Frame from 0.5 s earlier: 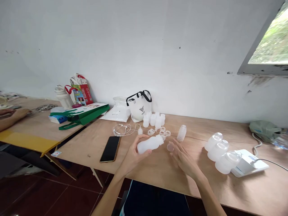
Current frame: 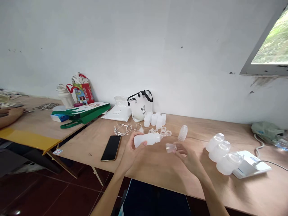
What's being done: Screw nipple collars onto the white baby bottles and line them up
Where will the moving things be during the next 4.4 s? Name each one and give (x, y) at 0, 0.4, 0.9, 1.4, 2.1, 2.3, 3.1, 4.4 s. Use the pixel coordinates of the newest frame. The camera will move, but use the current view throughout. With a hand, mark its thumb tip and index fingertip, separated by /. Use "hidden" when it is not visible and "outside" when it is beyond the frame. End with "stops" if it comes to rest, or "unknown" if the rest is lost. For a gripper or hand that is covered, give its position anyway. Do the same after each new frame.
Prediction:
white baby bottle with nipple collar: (146, 140) (155, 148) (156, 152) (169, 142) (205, 130) (204, 134) (206, 137) (206, 137)
clear dome bottle cap: (171, 148) (172, 148) (172, 153) (183, 142) (215, 128) (211, 129) stops
left hand: (146, 141)/(143, 136) (156, 149)/(152, 143) (156, 153)/(153, 146) (157, 151)/(153, 137) (160, 162)/(161, 154) (160, 162)/(161, 154) (159, 160)/(160, 153) (158, 158)/(159, 152)
right hand: (174, 151)/(173, 146) (173, 154)/(173, 148) (173, 156)/(172, 153) (184, 145)/(184, 140) (212, 129)/(213, 127) (207, 129)/(209, 130) (164, 159)/(161, 153) (161, 159)/(156, 154)

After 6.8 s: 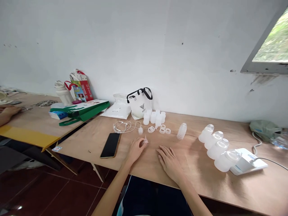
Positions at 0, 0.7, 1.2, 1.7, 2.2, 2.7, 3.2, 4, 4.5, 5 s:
clear silicone nipple: (145, 140) (145, 142) (144, 144) (146, 139) (143, 143) (138, 148) stops
clear silicone nipple: (145, 140) (144, 143) (144, 144) (145, 139) (141, 143) (137, 141) stops
white collar ring: (168, 131) (168, 131) (168, 131) (168, 131) (168, 131) (154, 140) (146, 147) stops
white collar ring: (162, 131) (162, 131) (162, 131) (162, 131) (162, 131) (156, 135) (143, 141) stops
clear dome bottle cap: hidden hidden hidden hidden hidden hidden hidden (188, 127) (188, 127) (175, 136)
clear dome bottle cap: hidden hidden hidden hidden hidden hidden hidden (186, 128) (185, 128) (167, 140)
left hand: (146, 143)/(147, 142) (144, 143)/(147, 142) (146, 145)/(148, 143) (147, 141)/(148, 137) (144, 147)/(145, 146) (138, 151)/(140, 147) (133, 144)/(137, 140) (134, 142)/(139, 140) stops
right hand: (161, 155)/(156, 151) (160, 156)/(156, 151) (160, 156)/(156, 151) (160, 156)/(156, 151) (160, 151)/(157, 144) (155, 145)/(154, 141) (169, 134)/(169, 124) (183, 129)/(191, 125) (181, 130)/(191, 125) (172, 138)/(176, 132)

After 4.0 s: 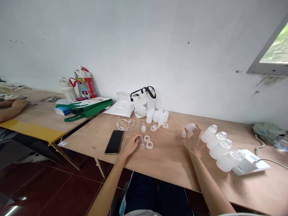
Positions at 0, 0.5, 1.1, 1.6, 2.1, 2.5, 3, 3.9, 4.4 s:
clear dome bottle cap: (191, 127) (191, 127) (178, 134) (177, 153) (177, 153) (177, 153) (177, 153) (176, 152) (173, 145)
clear dome bottle cap: (189, 128) (188, 127) (170, 138) stops
white baby bottle: hidden hidden hidden hidden hidden (162, 115) (162, 121) (162, 141) (162, 141)
white baby bottle: hidden hidden hidden hidden hidden (161, 113) (161, 118) (161, 132) (161, 132)
right hand: (186, 128)/(194, 124) (185, 129)/(195, 125) (175, 137)/(179, 131) (176, 144)/(179, 134) unknown

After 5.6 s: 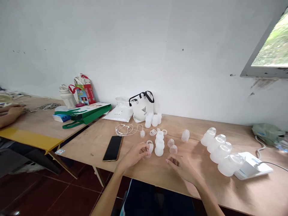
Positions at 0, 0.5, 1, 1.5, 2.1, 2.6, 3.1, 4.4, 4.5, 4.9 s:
clear silicone nipple: (148, 152) (158, 154) (161, 155) (165, 161) (169, 161) (171, 162) hidden hidden hidden (165, 157)
white collar ring: (150, 148) (161, 154) (163, 153) (169, 157) (170, 160) (171, 161) (172, 159) (167, 158) (167, 157) (162, 156)
left hand: (152, 153)/(150, 154) (163, 153)/(161, 154) (163, 156)/(163, 148) (169, 162)/(174, 153) (169, 168)/(175, 156) (168, 169)/(174, 158) (169, 168)/(174, 154) (167, 160)/(173, 160) (167, 158)/(173, 155) (163, 154)/(162, 152)
right hand: (167, 159)/(168, 164) (161, 160)/(160, 161) (168, 159)/(164, 158) (171, 159)/(173, 155) (168, 158)/(170, 157) (167, 159)/(170, 159) (166, 158)/(169, 157) (168, 159)/(163, 154) (166, 158)/(163, 152) (169, 160)/(163, 150)

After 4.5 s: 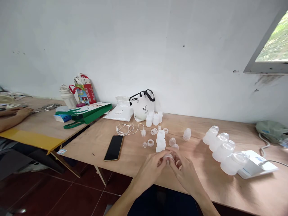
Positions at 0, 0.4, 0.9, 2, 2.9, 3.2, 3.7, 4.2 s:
clear silicone nipple: hidden (166, 157) (169, 156) (174, 149) (174, 155) stops
white collar ring: (168, 156) (164, 155) (164, 155) (169, 148) (169, 154) (169, 153) (169, 156) (169, 153)
white baby bottle: (161, 146) (161, 146) (161, 146) (164, 150) (159, 156) stops
left hand: (169, 158)/(175, 155) (165, 153)/(163, 151) (167, 154)/(163, 153) (168, 156)/(165, 145) (163, 164)/(159, 153) (162, 164)/(160, 149) (162, 164)/(158, 154) (162, 162)/(160, 149)
right hand: (168, 157)/(165, 152) (171, 159)/(165, 150) (172, 155)/(169, 156) (175, 149)/(171, 147) (177, 154)/(173, 155) (179, 153)/(175, 154) (180, 156)/(175, 156) (174, 155)/(170, 149)

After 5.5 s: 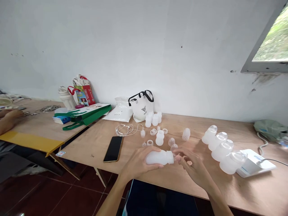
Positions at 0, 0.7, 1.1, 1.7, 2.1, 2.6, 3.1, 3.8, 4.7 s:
clear silicone nipple: (175, 157) (172, 157) (167, 138) (166, 141) (175, 153) (176, 148) hidden hidden hidden
white collar ring: (170, 157) (168, 156) (162, 140) (159, 141) (169, 152) (170, 149) (204, 142) hidden (218, 151)
clear dome bottle cap: (174, 148) (174, 148) (174, 149) (181, 143) (176, 153) (176, 148) (209, 140) (220, 149) (221, 148)
white baby bottle: (158, 158) (155, 156) (151, 146) (146, 142) (156, 151) (158, 150) (198, 143) (214, 156) (214, 156)
left hand: (163, 168)/(161, 152) (161, 166)/(159, 151) (152, 152)/(151, 140) (147, 145)/(144, 138) (157, 154)/(154, 145) (159, 155)/(155, 146) (164, 160)/(165, 159) (163, 156)/(165, 160) (162, 158)/(166, 160)
right hand: (175, 156)/(172, 157) (174, 158)/(171, 158) (178, 149)/(172, 143) (186, 148)/(185, 141) (175, 158)/(175, 150) (176, 154)/(174, 144) (208, 143)/(210, 138) (218, 146)/(218, 142) (167, 158)/(169, 162)

